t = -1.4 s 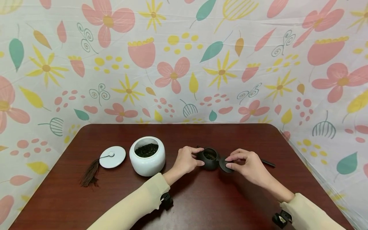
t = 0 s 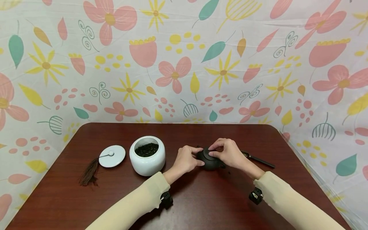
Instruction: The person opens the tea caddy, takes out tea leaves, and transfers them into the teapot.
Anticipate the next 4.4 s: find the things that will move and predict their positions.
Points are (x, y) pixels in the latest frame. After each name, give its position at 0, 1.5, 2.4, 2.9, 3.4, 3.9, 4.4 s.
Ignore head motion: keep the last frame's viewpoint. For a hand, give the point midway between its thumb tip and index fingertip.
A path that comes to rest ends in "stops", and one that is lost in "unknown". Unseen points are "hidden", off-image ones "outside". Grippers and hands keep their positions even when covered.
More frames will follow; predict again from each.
left hand: (210, 156) (208, 156) (188, 172) (159, 175) (126, 156) (116, 152) (119, 154)
right hand: (215, 152) (217, 149) (201, 156) (187, 157) (176, 157) (169, 154) (167, 151)

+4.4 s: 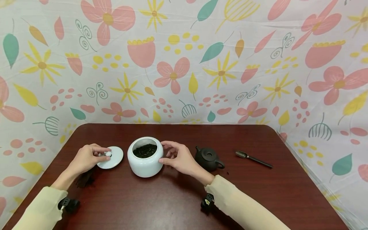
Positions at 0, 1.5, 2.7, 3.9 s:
white tea caddy lid with brown tassel: (110, 157) (113, 146) (143, 144) (145, 146)
left hand: (117, 155) (118, 142) (150, 141) (153, 143)

